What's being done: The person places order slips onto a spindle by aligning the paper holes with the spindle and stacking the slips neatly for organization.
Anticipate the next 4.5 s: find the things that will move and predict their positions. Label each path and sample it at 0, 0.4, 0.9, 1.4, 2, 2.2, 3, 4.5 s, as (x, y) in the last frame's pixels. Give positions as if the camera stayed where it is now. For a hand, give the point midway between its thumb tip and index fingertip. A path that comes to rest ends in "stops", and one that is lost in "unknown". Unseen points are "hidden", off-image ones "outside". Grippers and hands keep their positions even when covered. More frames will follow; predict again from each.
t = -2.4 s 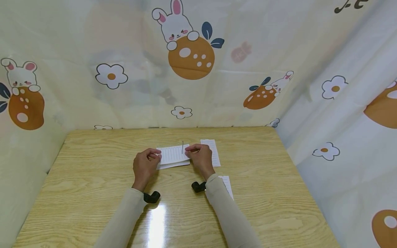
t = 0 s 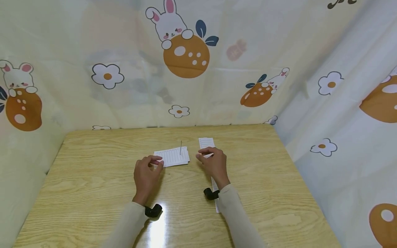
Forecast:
white lined order slip: (216, 189) (216, 189) (216, 189) (216, 189) (216, 189) (216, 189) (224, 189) (216, 188)
left hand: (170, 159) (182, 166) (196, 175) (208, 186) (221, 195) (223, 197) (225, 200) (221, 198)
right hand: (204, 152) (210, 156) (217, 162) (223, 168) (227, 172) (227, 173) stops

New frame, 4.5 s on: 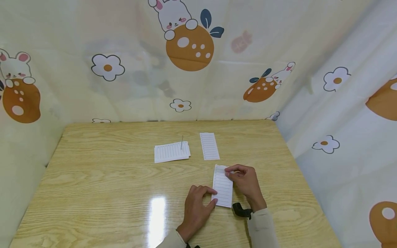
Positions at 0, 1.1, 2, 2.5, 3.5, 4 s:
white lined order slip: (223, 186) (216, 178) (208, 174) (200, 169) (187, 156) (182, 151)
left hand: (222, 194) (216, 189) (200, 176) (190, 166) (177, 155) (173, 149)
right hand: (231, 170) (231, 166) (230, 166) (222, 167) (211, 152) (206, 147)

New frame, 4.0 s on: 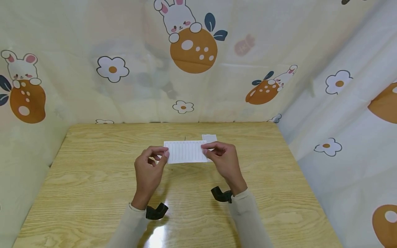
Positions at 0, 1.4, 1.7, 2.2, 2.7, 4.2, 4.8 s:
white lined order slip: (185, 152) (176, 137) (176, 137) (175, 138) (174, 141) (175, 149) (175, 151)
left hand: (176, 150) (167, 135) (167, 135) (166, 137) (166, 138) (167, 147) (167, 150)
right hand: (208, 148) (199, 132) (197, 132) (196, 134) (195, 136) (194, 144) (194, 146)

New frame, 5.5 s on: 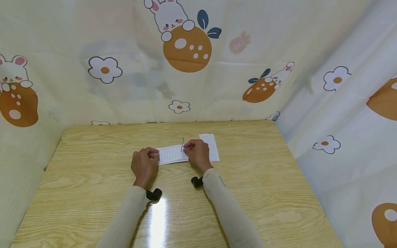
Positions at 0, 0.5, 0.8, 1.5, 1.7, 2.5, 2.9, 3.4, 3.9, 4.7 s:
white lined order slip: (212, 147) (212, 147) (212, 147) (212, 147) (212, 147) (212, 147) (204, 140) (201, 141) (199, 147) (197, 149)
left hand: (166, 153) (168, 154) (174, 154) (195, 156) (200, 158) (213, 158) (213, 157) (211, 157) (211, 158) (210, 154)
right hand: (191, 148) (193, 147) (199, 143) (212, 138) (214, 137) (214, 135) (214, 136) (216, 136) (219, 138) (223, 134)

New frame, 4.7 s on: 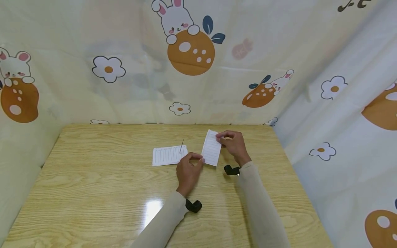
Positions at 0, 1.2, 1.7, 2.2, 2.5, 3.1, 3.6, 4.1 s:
white lined order slip: (212, 147) (209, 140) (211, 149) (194, 148) (185, 145) (177, 143) stops
left hand: (209, 157) (198, 145) (189, 143) (176, 138) (169, 137) (164, 137) (164, 139) (164, 140)
right hand: (222, 137) (221, 133) (217, 131) (207, 133) (201, 133) (196, 134) (195, 136) (195, 138)

